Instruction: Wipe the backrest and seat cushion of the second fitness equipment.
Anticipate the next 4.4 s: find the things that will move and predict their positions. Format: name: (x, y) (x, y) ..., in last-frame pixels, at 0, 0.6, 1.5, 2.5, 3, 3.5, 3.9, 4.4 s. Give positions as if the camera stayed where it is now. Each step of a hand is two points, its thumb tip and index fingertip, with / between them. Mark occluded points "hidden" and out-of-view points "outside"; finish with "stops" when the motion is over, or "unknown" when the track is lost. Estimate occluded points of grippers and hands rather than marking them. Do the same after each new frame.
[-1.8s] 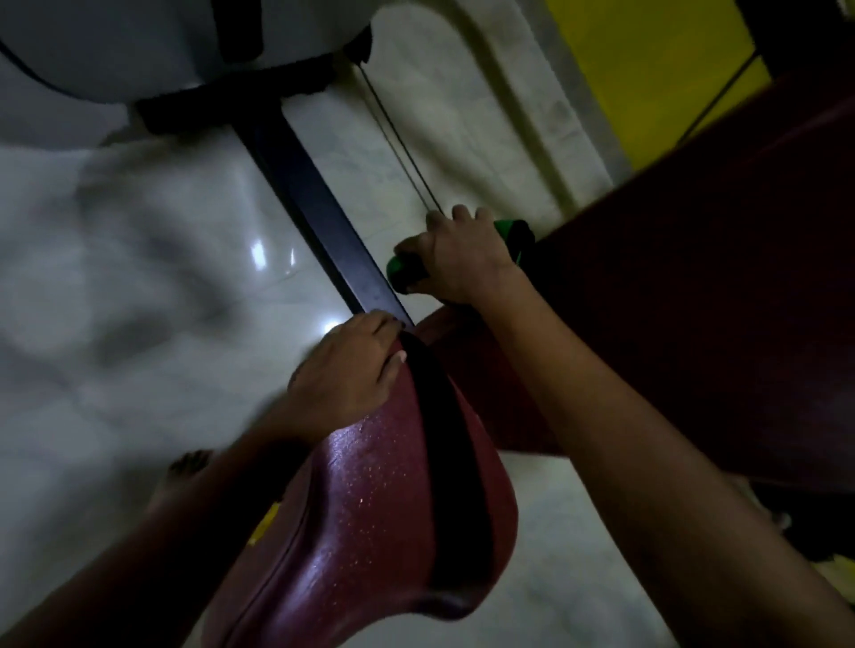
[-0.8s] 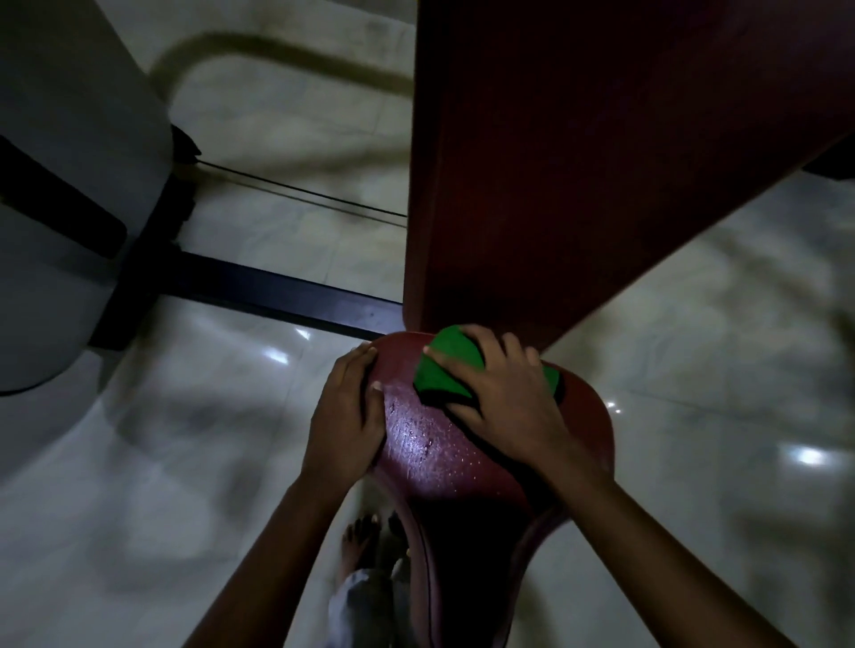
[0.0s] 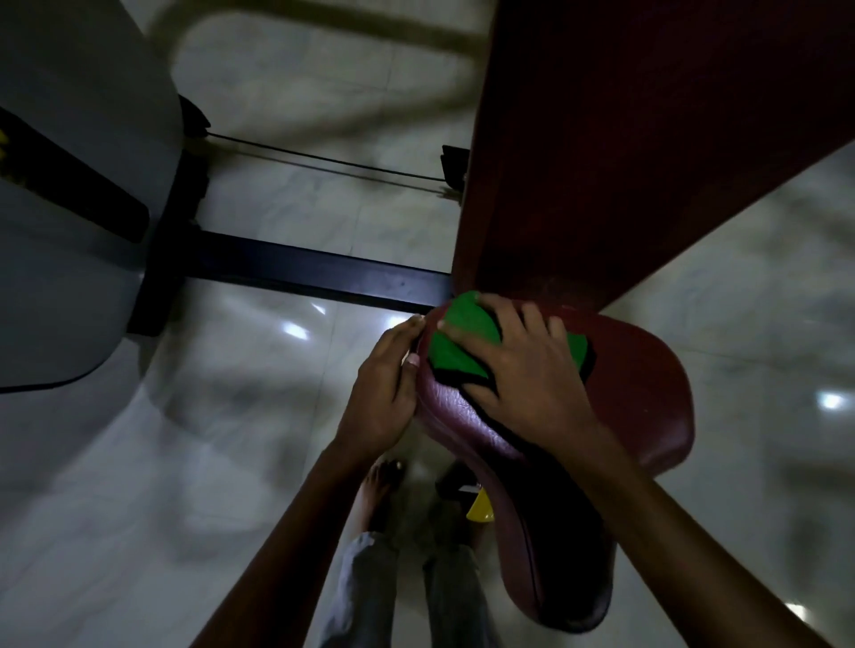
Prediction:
green and black cleaning cloth: (500, 345) (471, 401) (567, 359) (660, 395) (641, 427) (597, 442) (555, 407) (578, 470)
left hand: (411, 352)/(423, 320) (460, 307)/(486, 291) (493, 326)/(497, 292) (528, 356)/(526, 306) (528, 358)/(525, 308) (523, 353)/(523, 307) (516, 330)/(523, 309) (527, 345)/(524, 310)
right hand: (460, 376)/(449, 324) (438, 441)/(413, 392) (529, 391)/(518, 333) (616, 389)/(637, 342) (593, 424)/(614, 373) (541, 470)/(544, 410) (513, 438)/(510, 388) (533, 502)/(523, 445)

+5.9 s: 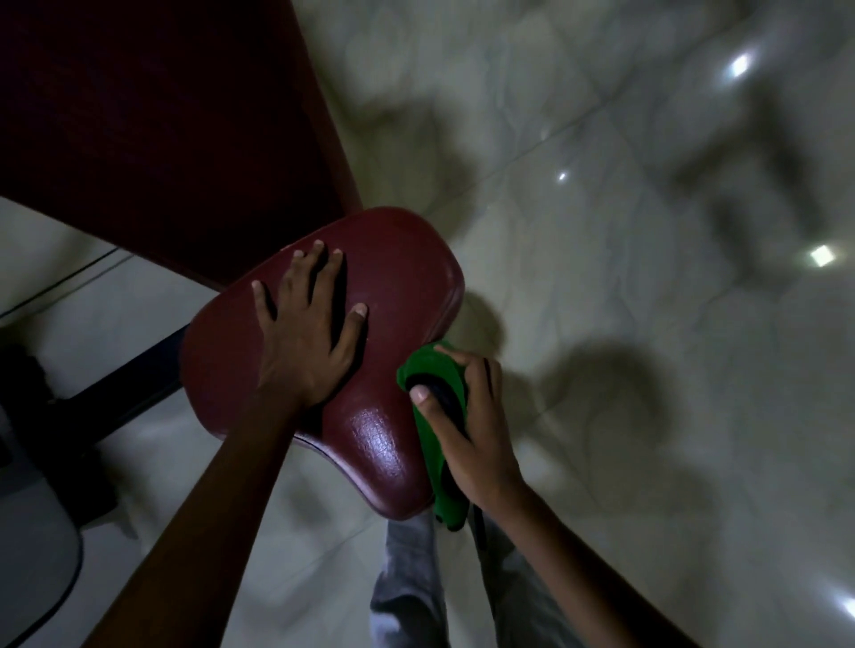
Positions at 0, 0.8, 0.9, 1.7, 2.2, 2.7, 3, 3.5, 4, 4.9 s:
green and black cleaning cloth: (438, 425) (458, 251) (467, 269) (351, 225) (308, 234) (254, 262) (193, 306) (171, 382) (186, 332) (280, 247)
left hand: (360, 302)/(335, 249) (368, 285)/(337, 242) (368, 286)/(337, 242) (357, 282)/(324, 241) (310, 321)/(249, 313) (301, 319)/(228, 341) (300, 334)/(238, 353) (295, 344)/(236, 358) (281, 349)/(251, 353) (249, 364)/(250, 322)
right hand: (419, 380)/(434, 350) (428, 207)/(432, 218) (435, 222)/(438, 233) (318, 219)/(304, 195) (268, 239)/(244, 226) (214, 263)/(207, 256) (161, 312)/(157, 311) (174, 420)/(163, 404) (167, 348)/(154, 327) (270, 264)/(234, 212)

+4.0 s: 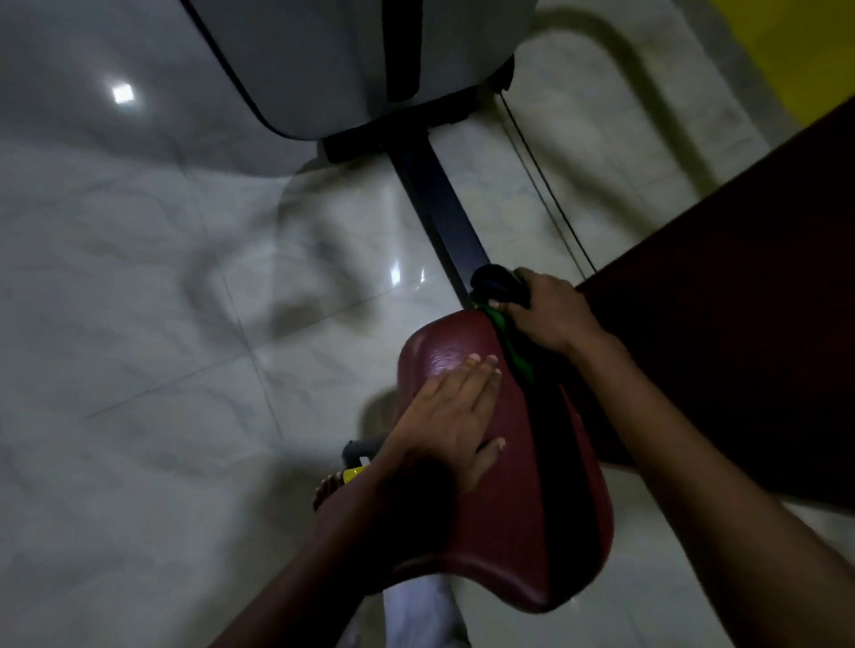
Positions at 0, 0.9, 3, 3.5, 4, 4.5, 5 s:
green and black cleaning cloth: (508, 321) (586, 430) (365, 437) (388, 371) (375, 334) (359, 291) outside
left hand: (495, 433)/(485, 383) (484, 399)/(516, 390) (459, 440)/(485, 502) (458, 440)/(485, 501) (459, 439)/(485, 502) (461, 443)/(498, 498) (552, 494)/(592, 508)
right hand: (498, 308)/(514, 292) (570, 418)/(621, 392) (376, 447)/(336, 469) (402, 380)/(370, 415) unknown

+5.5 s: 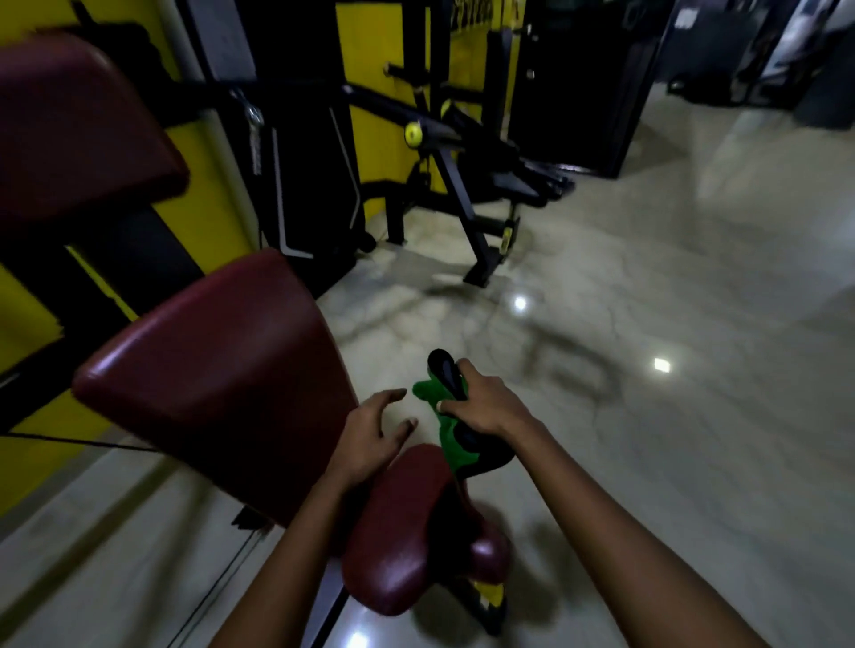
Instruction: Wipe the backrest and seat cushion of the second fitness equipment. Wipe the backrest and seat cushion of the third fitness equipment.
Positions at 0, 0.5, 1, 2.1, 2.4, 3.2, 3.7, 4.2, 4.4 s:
green and black cleaning cloth: (458, 417) (398, 312) (242, 270) hidden hidden hidden hidden hidden hidden
left hand: (413, 418)/(404, 389) (319, 314)/(302, 279) (142, 298)/(107, 256) unknown
right hand: (437, 403)/(453, 377) (359, 295)/(377, 267) (201, 262)/(210, 219) unknown

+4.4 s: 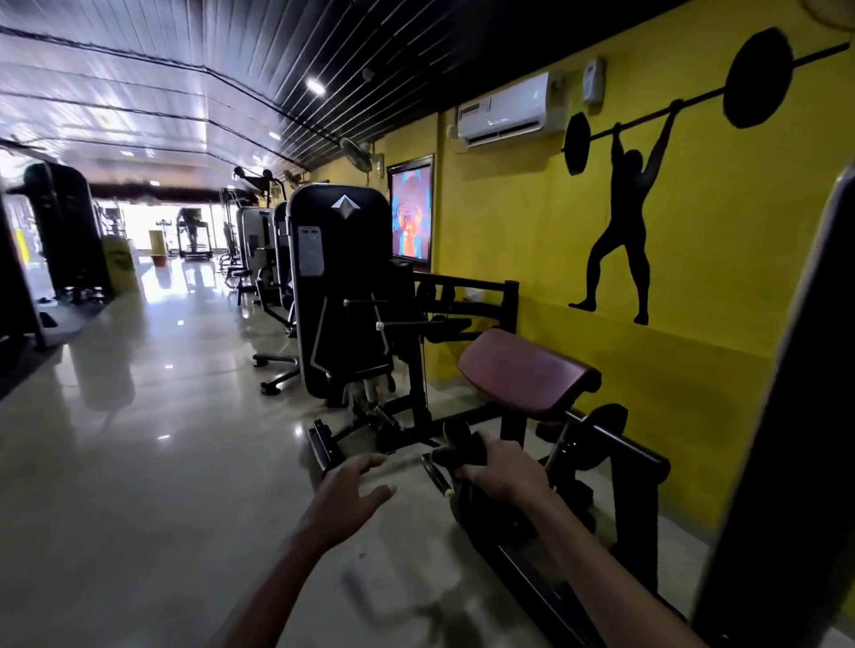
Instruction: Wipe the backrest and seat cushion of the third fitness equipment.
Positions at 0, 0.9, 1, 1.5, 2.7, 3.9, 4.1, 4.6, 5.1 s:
green and black cleaning cloth: (473, 478) (421, 340) (425, 336) (454, 326) (499, 319) (585, 336) (590, 347) (586, 391) (582, 415)
left hand: (393, 486)/(387, 455) (385, 329)/(387, 324) (395, 325)/(397, 321) (431, 318)/(434, 313) (480, 315)/(488, 314) (579, 335)/(590, 337) (581, 344)/(592, 348) (599, 384)/(609, 391) (588, 411)/(597, 422)
right hand: (455, 467)/(466, 438) (412, 330)/(426, 323) (417, 327)/(432, 322) (448, 318)/(459, 317) (498, 312)/(510, 314) (587, 330)/(599, 334) (593, 341)/(605, 348) (593, 388)/(598, 399) (584, 414)/(589, 421)

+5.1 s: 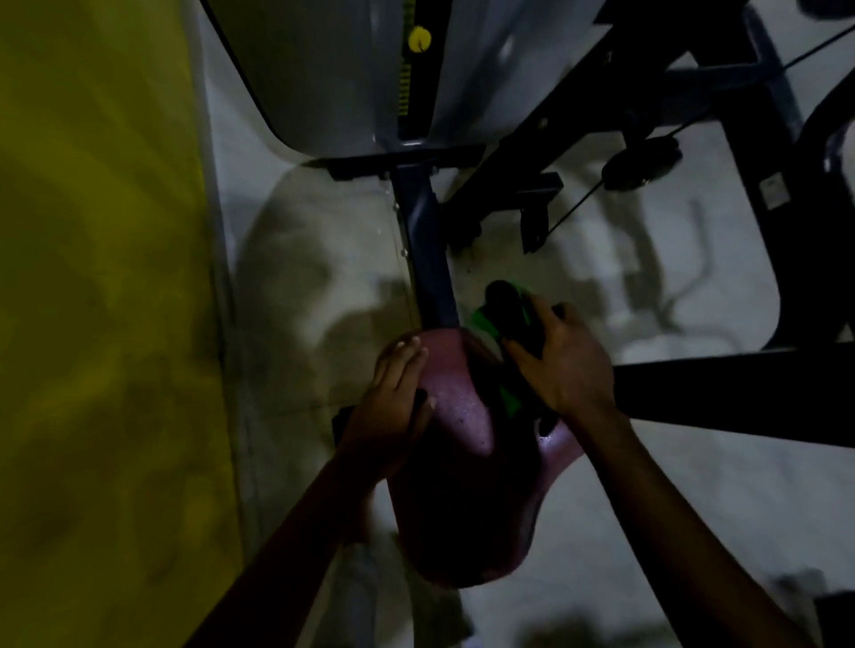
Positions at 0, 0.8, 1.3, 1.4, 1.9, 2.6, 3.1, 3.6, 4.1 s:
green and black cleaning cloth: (516, 345) (575, 402) (585, 416) (549, 428) (517, 462) (526, 534) (507, 522) (486, 583) (470, 589)
left hand: (436, 390)/(425, 348) (456, 409)/(472, 369) (455, 418)/(469, 380) (454, 416)/(468, 377) (536, 379)/(567, 387) (565, 436)/(586, 458) (551, 444)/(562, 479) (542, 448)/(555, 487) (538, 447)/(555, 485)
right hand: (514, 337)/(536, 286) (531, 424)/(566, 385) (554, 429)/(591, 395) (506, 456)/(543, 408) (465, 462)/(527, 414) (491, 489)/(551, 527) (487, 477)/(541, 536) (475, 538)/(510, 602) (462, 561)/(492, 626)

